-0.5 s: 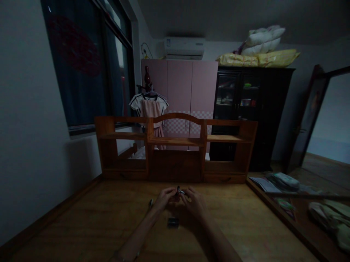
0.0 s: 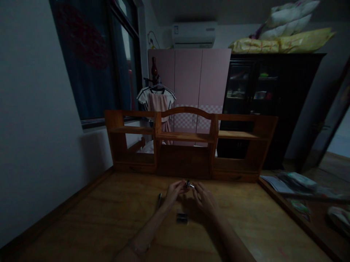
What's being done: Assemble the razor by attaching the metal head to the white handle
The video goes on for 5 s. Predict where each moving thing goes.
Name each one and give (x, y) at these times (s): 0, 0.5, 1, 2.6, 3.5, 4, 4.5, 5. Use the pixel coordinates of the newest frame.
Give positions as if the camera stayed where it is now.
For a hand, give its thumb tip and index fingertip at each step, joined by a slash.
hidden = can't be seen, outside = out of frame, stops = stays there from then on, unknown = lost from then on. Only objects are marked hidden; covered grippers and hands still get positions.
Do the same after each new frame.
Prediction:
white handle: (159, 202) (159, 202) (159, 202) (159, 202) (159, 202) (158, 251) (173, 196) (170, 193)
metal razor handle: (193, 188) (191, 192) (193, 195) (195, 188) (198, 191) (206, 186) (202, 185) (198, 186)
dark razor head cartridge: (188, 183) (185, 189) (188, 189) (183, 211) stops
left hand: (184, 182)/(188, 184) (183, 184)/(186, 188) (185, 186)/(188, 185) (185, 205)/(185, 204) unknown
right hand: (195, 191)/(190, 184) (190, 195)/(191, 195) (189, 197)/(186, 193) (195, 189)/(199, 201) (195, 191)/(197, 199) (204, 187)/(205, 187) (201, 186)/(200, 187) (197, 189)/(197, 190)

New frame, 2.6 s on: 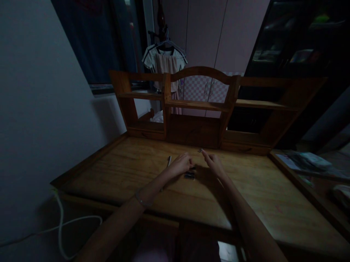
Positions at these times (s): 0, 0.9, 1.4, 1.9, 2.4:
white handle: (167, 166) (167, 166) (166, 173) (186, 146) (188, 144)
metal razor handle: (204, 152) (206, 155) (214, 152) (210, 151) (206, 151)
right hand: (203, 152)/(206, 163) (203, 154)/(204, 161) (212, 153)/(213, 153) (209, 151)/(208, 153) (206, 153)/(205, 155)

